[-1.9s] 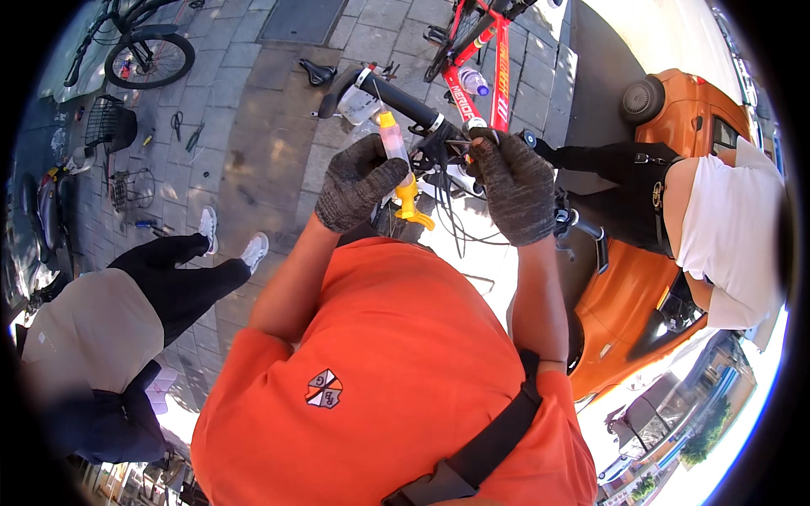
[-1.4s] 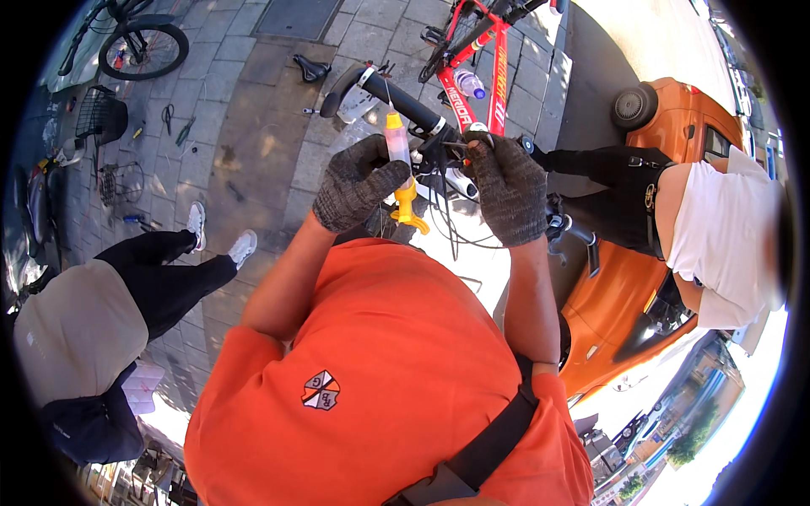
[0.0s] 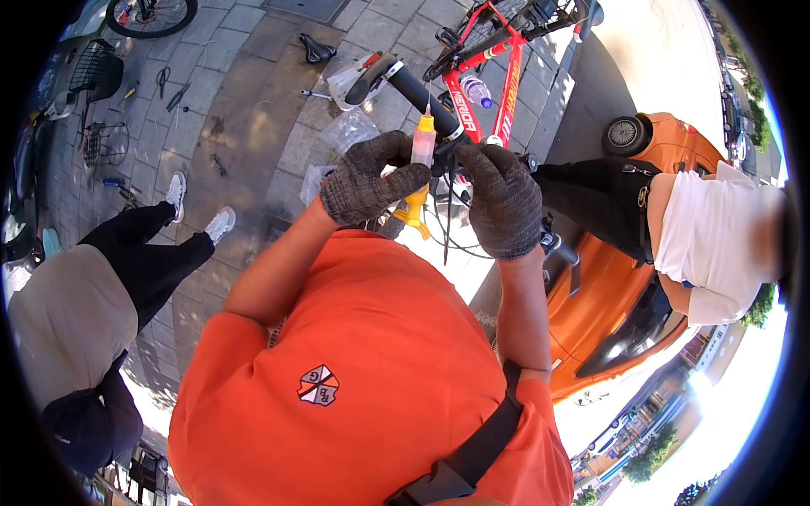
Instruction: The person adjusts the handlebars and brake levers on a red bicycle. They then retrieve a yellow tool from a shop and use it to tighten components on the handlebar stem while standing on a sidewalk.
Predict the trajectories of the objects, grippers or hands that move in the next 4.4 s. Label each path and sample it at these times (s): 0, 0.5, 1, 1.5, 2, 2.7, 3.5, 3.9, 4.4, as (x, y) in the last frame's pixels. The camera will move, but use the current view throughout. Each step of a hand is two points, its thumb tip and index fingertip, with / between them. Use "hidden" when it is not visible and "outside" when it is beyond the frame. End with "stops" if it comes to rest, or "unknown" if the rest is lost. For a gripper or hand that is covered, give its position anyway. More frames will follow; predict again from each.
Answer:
syringe with yellow plunger: (420, 162) (422, 158) (432, 175) (479, 204) (522, 194) (444, 185) (459, 191) stops
metal hex key: (463, 148) (455, 157) (468, 192) (500, 217) hidden hidden hidden hidden (548, 193)
left hand: (420, 176)/(423, 157) (422, 171)/(425, 157) (432, 190)/(433, 178) (468, 216)/(475, 206) (439, 209)/(447, 195) (404, 204)/(413, 187) (422, 205)/(426, 192) (429, 209)/(432, 194) (388, 174)/(409, 140)
right hand: (474, 170)/(467, 139) (452, 167)/(454, 147) (463, 206)/(459, 190) (479, 234)/(492, 218) (517, 199)/(527, 212) (450, 209)/(466, 183) (461, 204)/(474, 182) (470, 210)/(483, 186) (545, 207)/(545, 194)

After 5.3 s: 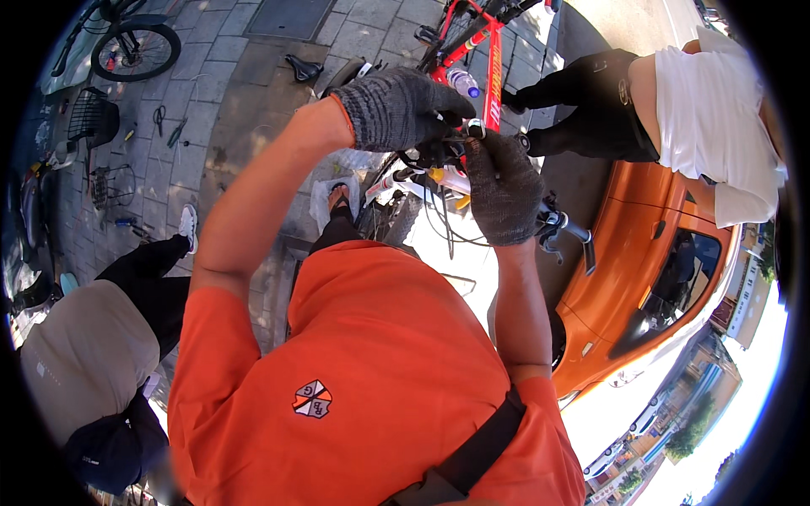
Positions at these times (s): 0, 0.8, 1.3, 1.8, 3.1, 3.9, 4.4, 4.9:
metal hex key: (471, 132) (467, 132) (465, 132) hidden (464, 146) (467, 137) (480, 146) (471, 136)
left hand: (444, 130)/(464, 111) (447, 141)/(461, 127) (459, 148)/(452, 134) (398, 141)/(442, 84) (394, 120)/(408, 100) (395, 121)/(410, 102) (396, 120)/(410, 101) (397, 114)/(408, 100)
right hand: (472, 148)/(477, 136) (467, 142)/(466, 131) (469, 141)/(475, 134) (468, 140)/(466, 124) (471, 149)/(458, 134) (457, 145)/(458, 135) stops

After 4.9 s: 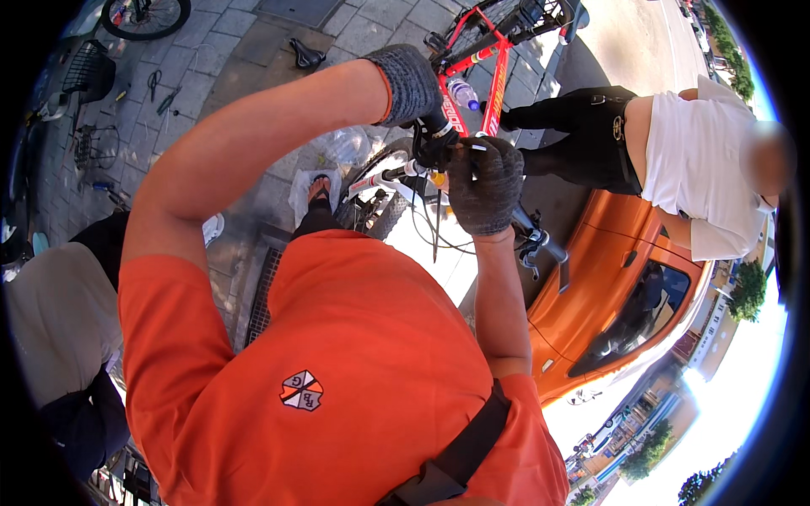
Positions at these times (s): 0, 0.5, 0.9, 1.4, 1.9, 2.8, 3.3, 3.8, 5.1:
metal hex key: (476, 148) (487, 154) (487, 154) (476, 165) (503, 158) (506, 241) (545, 269) (558, 273) (627, 238)
left hand: (404, 115)/(417, 103) (406, 110)/(415, 102) (403, 103)/(410, 100) (403, 106)/(411, 99) (407, 110)/(416, 101) (394, 110)/(417, 86) (391, 112)/(414, 89) (388, 114)/(413, 89) (387, 117)/(403, 94)
right hand: (461, 148)/(469, 146) (463, 149)/(469, 149) (458, 152)/(465, 152) (452, 154)/(453, 147) (466, 151)/(470, 148) (481, 244)/(472, 244) (525, 260)/(510, 261) (553, 272)/(541, 268) (624, 247)/(631, 248)

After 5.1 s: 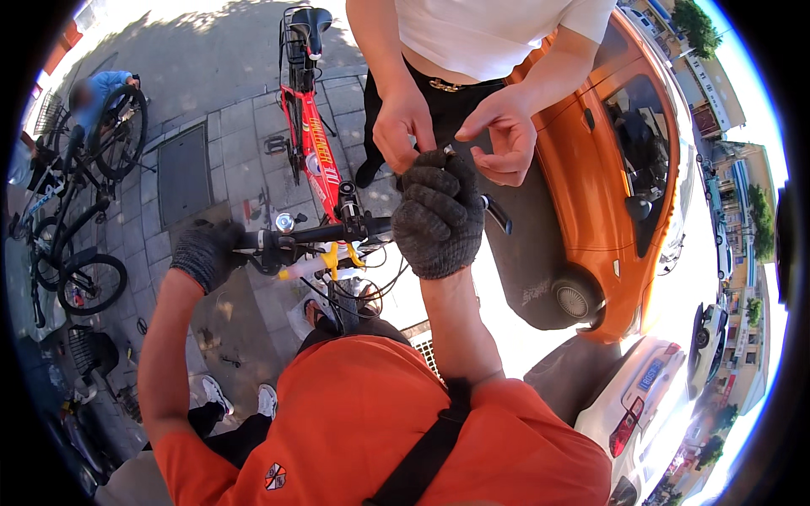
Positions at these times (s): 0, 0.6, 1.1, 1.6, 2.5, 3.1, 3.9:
syringe with yellow plunger: (315, 264) (315, 264) (315, 264) (315, 264) (315, 265) (332, 251) (346, 274)
metal hex key: (447, 151) hidden hidden (465, 94) hidden hidden hidden
right hand: (461, 157)/(451, 156) (463, 127)/(453, 126) (465, 116)/(459, 115) (467, 137)/(456, 136) (338, 272)/(328, 248) (325, 273)/(326, 246) (356, 304)/(346, 276)

